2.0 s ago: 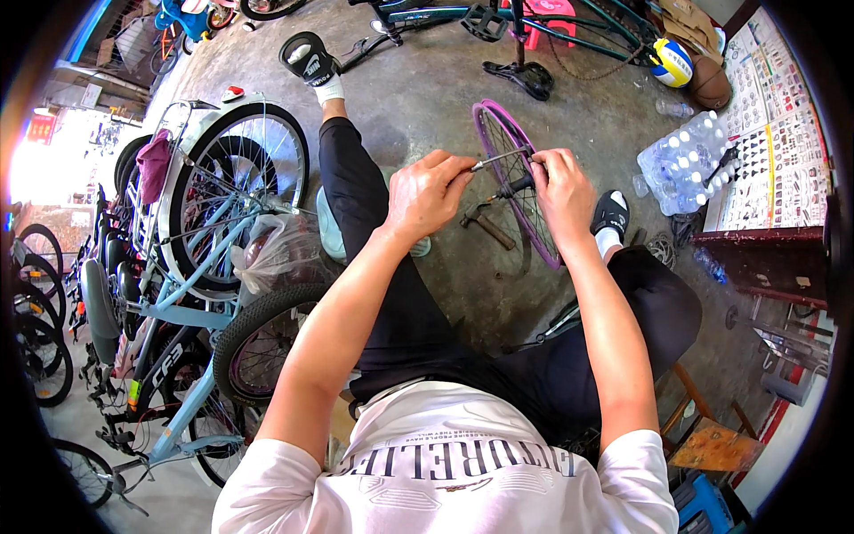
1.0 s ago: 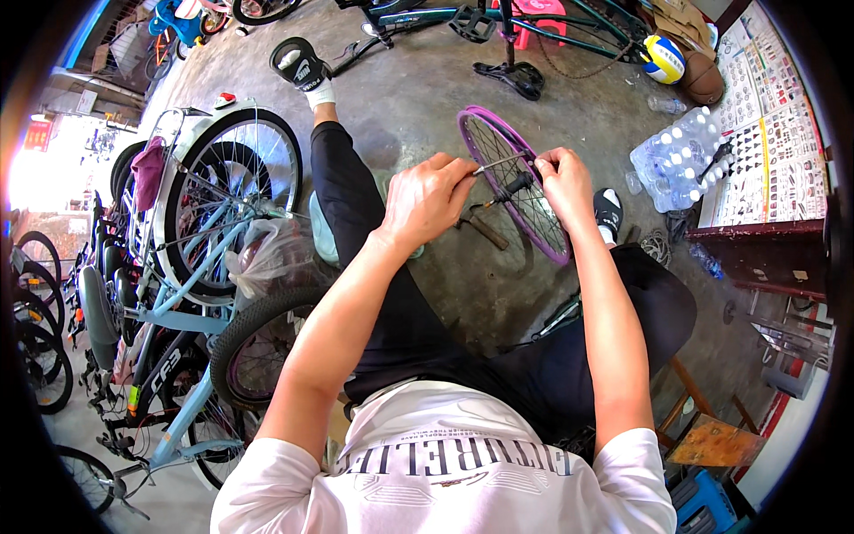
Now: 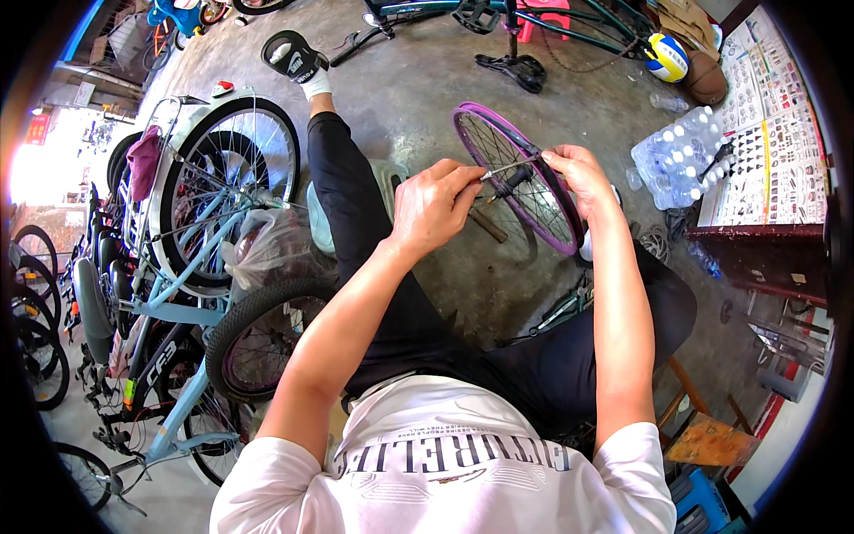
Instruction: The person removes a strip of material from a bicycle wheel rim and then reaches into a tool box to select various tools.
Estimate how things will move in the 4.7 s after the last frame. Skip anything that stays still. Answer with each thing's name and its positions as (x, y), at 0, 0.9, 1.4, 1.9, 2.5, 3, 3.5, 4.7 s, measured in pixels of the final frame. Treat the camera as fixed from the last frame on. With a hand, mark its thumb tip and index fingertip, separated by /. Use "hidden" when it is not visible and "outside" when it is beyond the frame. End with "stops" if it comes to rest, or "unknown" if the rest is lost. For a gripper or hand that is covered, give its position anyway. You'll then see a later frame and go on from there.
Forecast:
red-handled screwdriver: (490, 175) (499, 178) (499, 175) (508, 172) (500, 141) (507, 145) (508, 150) (506, 131)
black rubber rim strip: (544, 164) (549, 159) (546, 159) (549, 158) (522, 152) stops
left hand: (475, 186)/(480, 173) (483, 194)/(487, 178) (486, 189)/(489, 176) (496, 190)/(498, 174) (493, 154)/(492, 143) (500, 153)/(498, 144) (502, 157)/(499, 146) (500, 128)/(490, 121)
right hand: (543, 152)/(539, 157) (549, 148)/(543, 153) (550, 148)/(545, 151) (553, 148)/(548, 150) (537, 158)/(534, 159) (516, 159)/(531, 147) stops

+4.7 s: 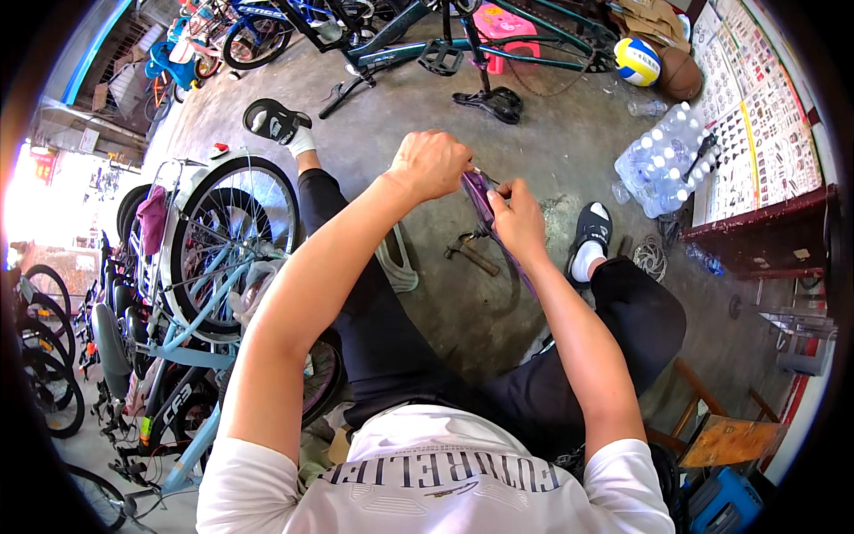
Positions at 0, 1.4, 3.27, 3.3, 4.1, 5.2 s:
purple bicycle wheel rim: (491, 224) (481, 208) (483, 238) (483, 239) (472, 228) (480, 241)
red-handled screwdriver: (474, 171) (459, 153) hidden hidden (444, 167) (400, 187)
black rubber rim strip: (494, 190) (487, 189) (448, 221) (447, 222) (469, 198) (474, 196)
left hand: (467, 169)/(458, 163) (452, 153)/(445, 148) (439, 196)/(441, 192) (440, 195)/(443, 192) (431, 171)/(424, 165) (419, 203)/(414, 210)
right hand: (492, 194)/(503, 195) (489, 194)/(502, 193) (448, 236)/(462, 238) (448, 235)/(463, 237) (468, 214)/(483, 219) (468, 212)/(480, 220)

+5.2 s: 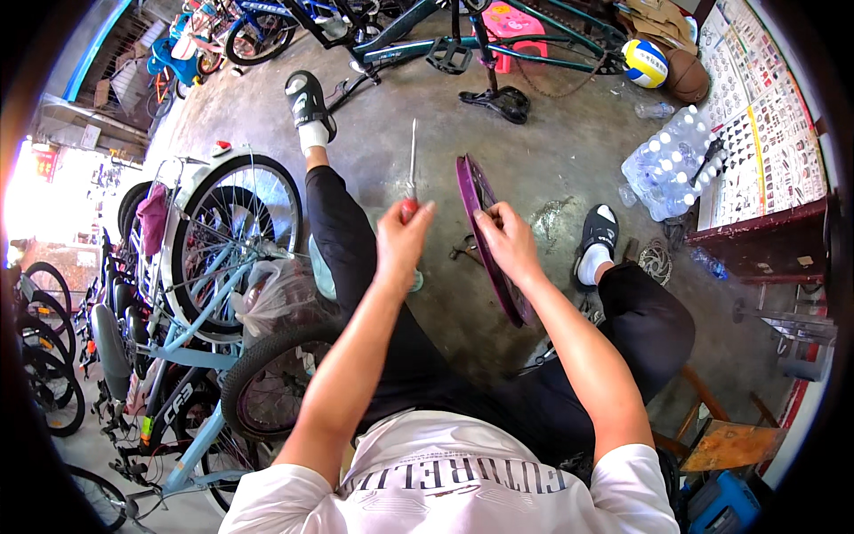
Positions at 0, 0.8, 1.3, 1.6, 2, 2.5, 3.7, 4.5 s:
purple bicycle wheel rim: (491, 243) (519, 235) (520, 234) (513, 230) (510, 228) stops
red-handled screwdriver: (411, 187) (509, 195) (513, 192) (502, 185) (502, 199) (515, 206) (506, 195) (506, 181)
black rubber rim strip: (486, 198) (533, 228) (536, 226) (530, 226) (526, 232) (541, 226) stops
left hand: (429, 203)/(424, 210) (524, 212)/(522, 222) (527, 206)/(525, 218) (519, 199)/(515, 211) (518, 219)/(510, 224) (533, 229)/(526, 233) (526, 220)/(519, 226) (523, 203)/(516, 208)
right hand: (480, 213)/(491, 222) (527, 196)/(531, 210) (536, 196)/(537, 204) (531, 229)/(539, 222) (524, 217)/(528, 218) (535, 196)/(537, 206) (530, 197)/(528, 204) (539, 193)/(524, 199)

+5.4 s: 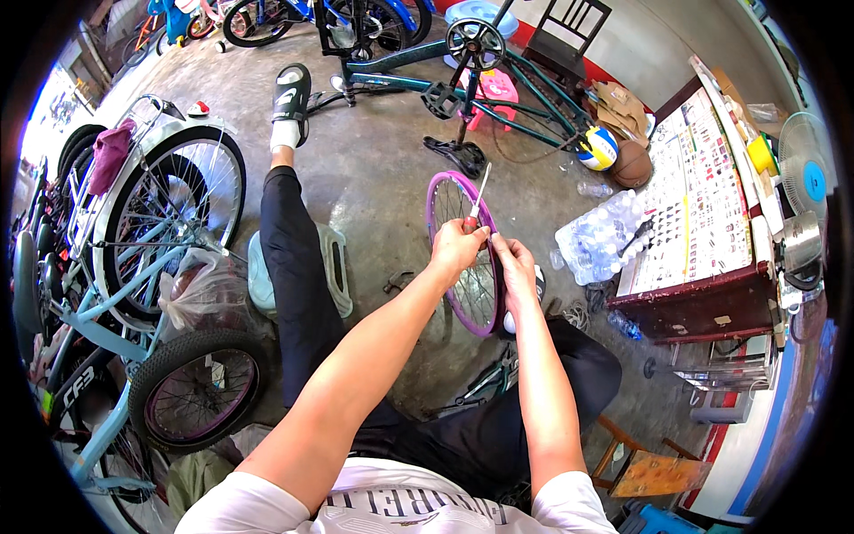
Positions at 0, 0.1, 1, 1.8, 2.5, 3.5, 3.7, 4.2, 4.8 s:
purple bicycle wheel rim: (467, 254) (467, 254) (469, 252) (462, 244) (458, 244) (467, 297) (474, 268) (475, 254) (475, 261)
red-handled screwdriver: (475, 208) (477, 207) (475, 199) (458, 179) (451, 172) (442, 322) (400, 285) (452, 257) (470, 259)
black rubber rim strip: (496, 256) (497, 259) (508, 263) (503, 262) (503, 279) (496, 277) (494, 275) (493, 282) (496, 283)
left hand: (486, 229)/(477, 236) (488, 228)/(478, 236) (487, 218)/(478, 225) (471, 200)/(463, 205) (457, 195)/(451, 199) (445, 335)/(439, 339) (409, 302)/(406, 313) (464, 277)/(455, 275) (481, 280)/(473, 270)
right hand: (498, 237)/(492, 245) (495, 238)/(492, 244) (514, 247)/(498, 250) (509, 268)/(504, 265) (511, 273)/(504, 283) (481, 251)/(475, 253) (477, 262)/(475, 258) (478, 279)/(476, 284) (486, 289)/(489, 277)

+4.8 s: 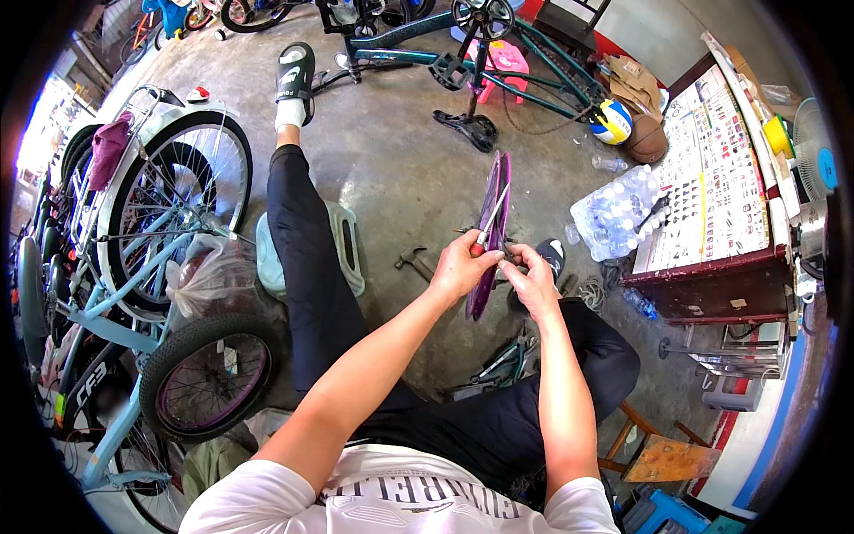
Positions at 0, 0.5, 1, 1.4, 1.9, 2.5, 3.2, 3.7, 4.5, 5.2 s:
purple bicycle wheel rim: (490, 235) (495, 243) (497, 255) (490, 257) (486, 263) (490, 272) (491, 281) (466, 301) (480, 231) (481, 240)
red-handled screwdriver: (484, 234) (482, 259) (471, 291) (466, 292) (465, 257) (460, 301) (454, 315) (486, 228) (461, 268) (478, 231)
black rubber rim strip: (512, 258) (565, 203) (571, 219) (508, 265) (522, 235) (578, 222) (535, 246) (503, 244) (521, 214) (508, 235)
left hand: (497, 255)/(488, 244) (496, 284)/(477, 274) (481, 316)/(463, 310) (478, 313)/(460, 307) (486, 289)/(466, 260) (475, 320)/(455, 306) (467, 335)/(453, 314) (500, 252)/(492, 257) (473, 289)/(471, 271) (497, 246)/(481, 235)
right hand: (502, 264)/(505, 252) (584, 182)/(578, 187) (593, 194)/(590, 197) (532, 195)/(537, 179) (520, 220)/(522, 216) (592, 207)/(594, 210) (532, 237)/(534, 236) (500, 225)/(502, 227) (530, 199)/(529, 203) (512, 217)/(512, 220)

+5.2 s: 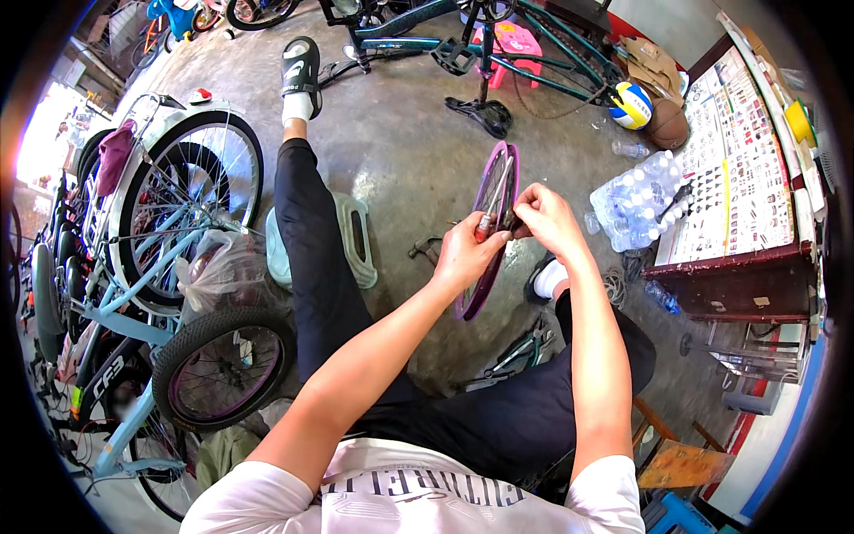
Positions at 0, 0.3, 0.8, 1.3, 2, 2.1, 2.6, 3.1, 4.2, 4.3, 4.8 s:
purple bicycle wheel rim: (488, 230) (487, 233) (487, 242) (485, 245) (486, 244) (487, 243) (486, 244) (485, 245) (488, 244) (486, 244) (471, 232)
red-handled screwdriver: (486, 220) (482, 231) (479, 263) (474, 268) (474, 270) (473, 270) (475, 273) (477, 271) (472, 262) (471, 261) (442, 232)
black rubber rim strip: (518, 224) (534, 217) (581, 163) (526, 218) (516, 224) (524, 219) (556, 179) (565, 185) (581, 209) (538, 231) (538, 231)
left hand: (505, 236)/(490, 224) (498, 252)/(488, 235) (495, 283)/(484, 261) (492, 286)/(483, 264) (491, 287)/(484, 264) (490, 289)/(484, 264) (492, 292)/(485, 271) (491, 291)/(484, 270) (487, 283)/(483, 259) (488, 279)/(485, 257) (457, 250)/(456, 239)
right hand: (520, 205)/(522, 208) (542, 188)/(546, 189) (622, 154)/(620, 155) (540, 202)/(532, 203) (520, 215)/(520, 216) (527, 207)/(529, 207) (579, 157)/(580, 160) (597, 178)/(598, 176) (726, 135)/(719, 137) (738, 134)/(729, 134) (514, 253)/(526, 217)

